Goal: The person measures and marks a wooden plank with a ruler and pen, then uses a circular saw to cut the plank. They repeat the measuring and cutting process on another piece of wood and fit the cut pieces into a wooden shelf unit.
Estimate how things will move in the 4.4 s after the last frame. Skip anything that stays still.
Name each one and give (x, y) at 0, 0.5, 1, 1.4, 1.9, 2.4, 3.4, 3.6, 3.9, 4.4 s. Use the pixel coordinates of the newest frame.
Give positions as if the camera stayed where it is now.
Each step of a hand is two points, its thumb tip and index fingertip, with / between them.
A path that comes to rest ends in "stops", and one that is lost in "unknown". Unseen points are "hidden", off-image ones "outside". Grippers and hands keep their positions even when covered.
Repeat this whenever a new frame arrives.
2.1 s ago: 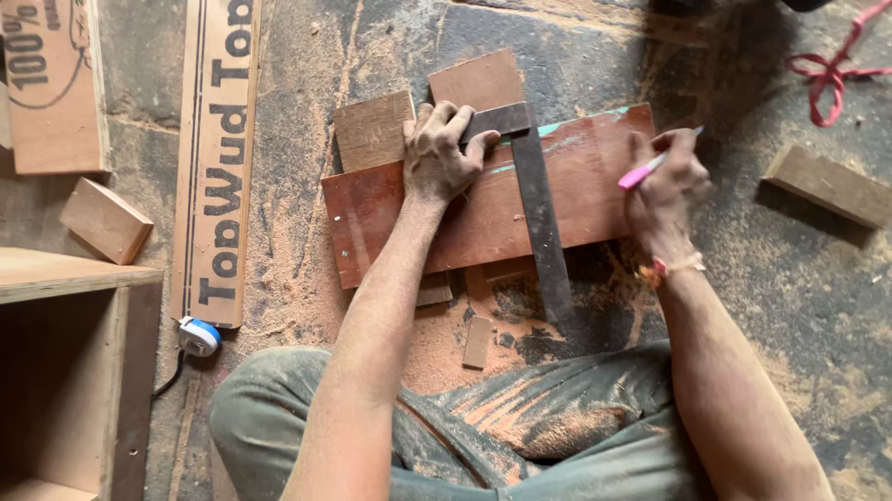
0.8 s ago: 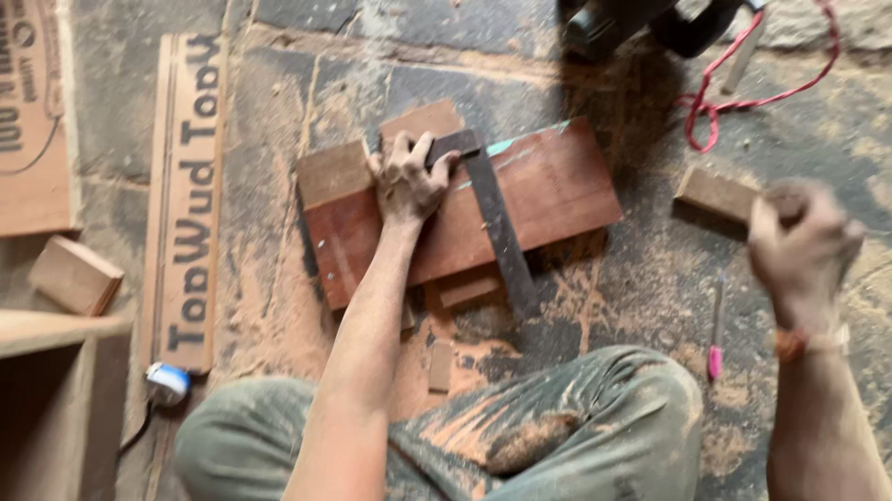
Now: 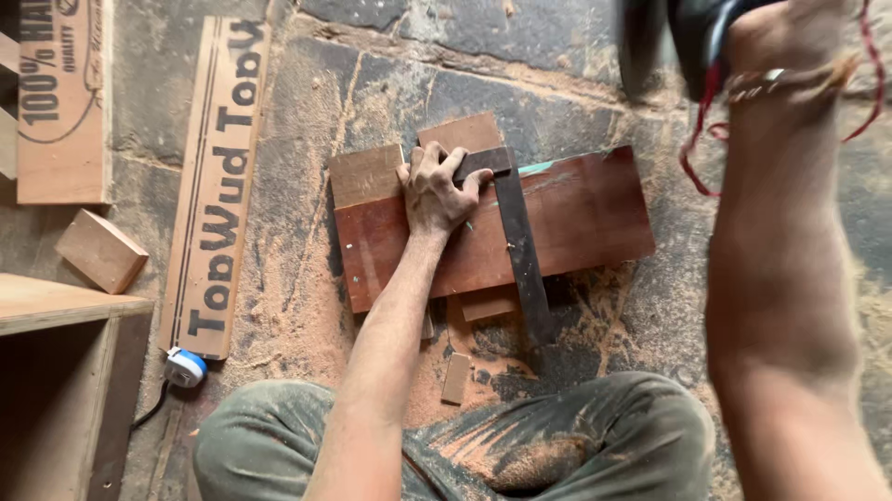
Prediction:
circular saw with red cord: (683, 39) (637, 321) (630, 329) (634, 313) (631, 306) (643, 315) (634, 316) (636, 315) (631, 315) (628, 302)
right hand: outside (736, 266)/(696, 282) (720, 324)/(674, 321) (663, 315)/(653, 331) (661, 310)/(652, 328) (687, 314)/(678, 330) (668, 325)/(664, 349) (673, 325)/(665, 344) (670, 326)/(661, 347) (661, 306)/(653, 326)

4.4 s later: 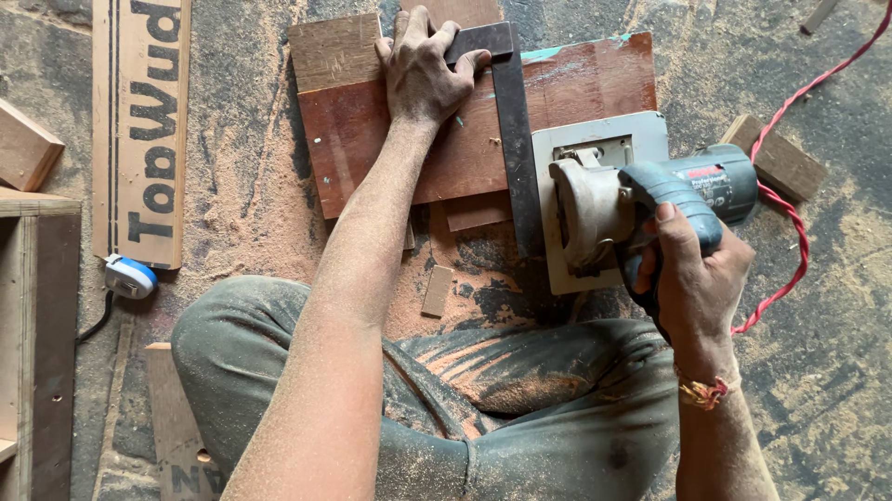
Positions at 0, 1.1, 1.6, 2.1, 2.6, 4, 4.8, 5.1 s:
circular saw with red cord: (637, 200) (657, 217) (637, 214) (634, 194) (629, 156) outside outside outside
reddish plank with teal edge: (477, 127) (477, 128) (476, 128) (474, 127) (472, 131) (408, 139) (417, 138) (424, 136)
dark metal try square: (513, 120) (520, 123) (516, 120) (511, 121) (510, 118) (539, 84) (554, 121) (619, 132)
left hand: (486, 53)/(453, 40) (480, 52)/(452, 28) (482, 53)/(455, 40) (485, 53)/(454, 42) (489, 53)/(454, 41) (467, 36)/(455, 43) (475, 62)/(449, 29) (496, 31)/(469, 4)
right hand: (668, 208)/(653, 233) (698, 224)/(682, 243) (669, 227)/(656, 250) (667, 197)/(654, 230) (666, 146)/(647, 183) outside (687, 129)/(777, 106) (546, 184)/(586, 170)

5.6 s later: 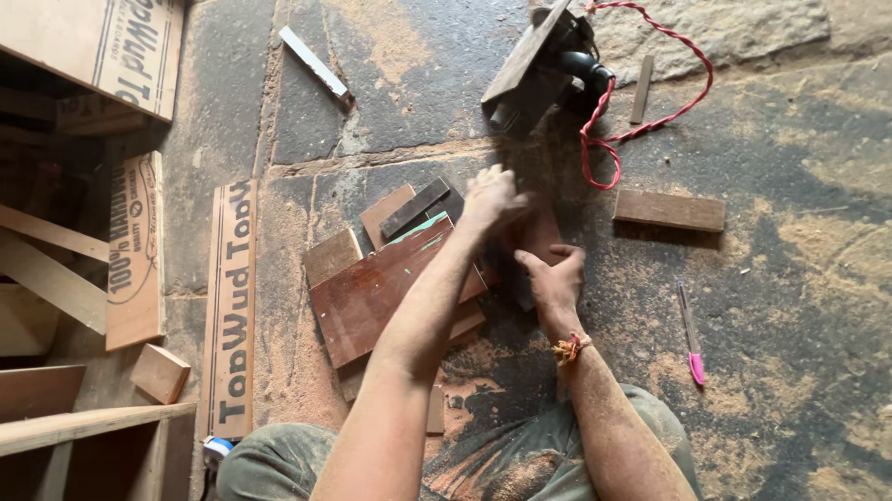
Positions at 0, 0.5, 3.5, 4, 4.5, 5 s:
reddish plank with teal edge: (390, 289) (390, 289) outside outside outside outside
short reddish plank offcut: (537, 239) (664, 241) hidden hidden hidden hidden
left hand: (536, 198)/(509, 182) (631, 249)/(652, 189) outside outside (92, 492)/outside outside
right hand: (520, 252)/(558, 246) (606, 239)/(631, 239) unknown

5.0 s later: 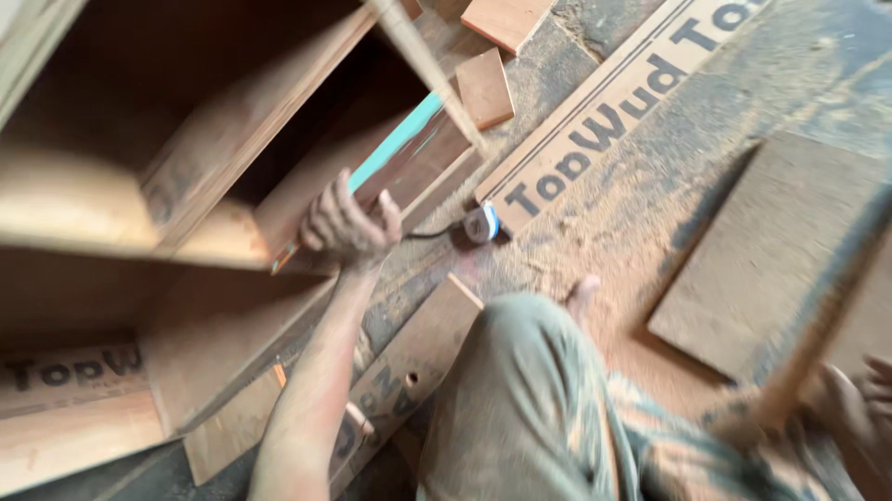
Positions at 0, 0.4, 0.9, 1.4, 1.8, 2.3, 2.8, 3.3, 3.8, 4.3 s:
reddish plank with teal edge: (383, 181) (379, 191) (384, 183) (387, 171) (390, 174) (390, 172) (412, 187) (694, 194) (768, 286) (719, 274)
left hand: (383, 193)/(342, 172) (365, 208)/(313, 192) (376, 189)/(340, 166) (371, 180)/(355, 160) (370, 181)/(355, 169) (371, 182)/(355, 170) (389, 203)/(382, 190) (656, 190)/(668, 163) (726, 263)/(721, 271) (657, 240)/(651, 225)
right hand: (781, 360)/(817, 364) (708, 352)/(734, 355) (800, 367)/(833, 370) (822, 366)/(855, 369) (858, 372)/outside (855, 365)/(889, 376) (847, 358)/(889, 361) (869, 368)/outside (888, 397)/(889, 344) (883, 368)/(840, 334)

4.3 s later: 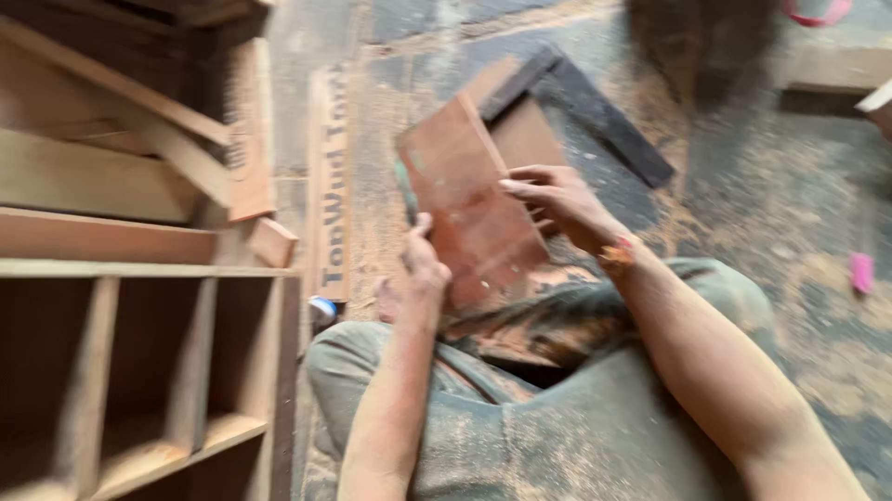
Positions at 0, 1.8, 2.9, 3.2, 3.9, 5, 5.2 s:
pink-capped pen: (861, 250) hidden hidden hidden (455, 268) (518, 278) (519, 280)
reddish plank with teal edge: (471, 206) (470, 159) stops
left hand: (423, 222)/(423, 216) outside (280, 401)/(285, 390) (304, 389)/(311, 378) (298, 317)/(318, 322) (306, 274)/(292, 276) (300, 269)/(285, 276)
right hand: (508, 184)/(505, 183) (478, 265)/(495, 232) (462, 307)/(484, 276) (295, 235)/(290, 206) (367, 367)/(360, 328) (440, 345)/(449, 311) (441, 346)/(451, 312)

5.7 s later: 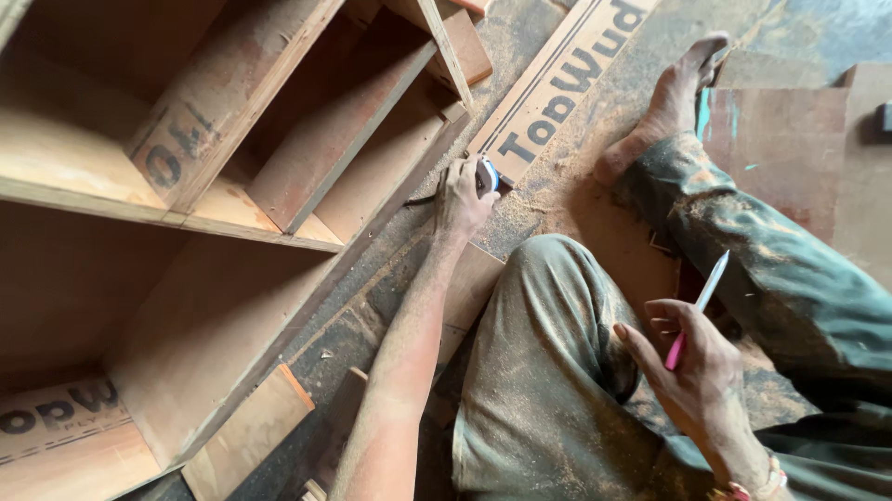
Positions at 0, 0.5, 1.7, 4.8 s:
pink-capped pen: (698, 309) (698, 313) (759, 323) hidden
blue and white tape measure: (484, 177) (458, 143) (418, 208) (373, 30)
left hand: (493, 194)/(477, 152) (467, 138)/(432, 114) (453, 215)/(442, 208) (298, 16)/(324, 17)
right hand: (625, 336)/(658, 309) (625, 338)/(658, 310) (679, 336)/(697, 320) unknown

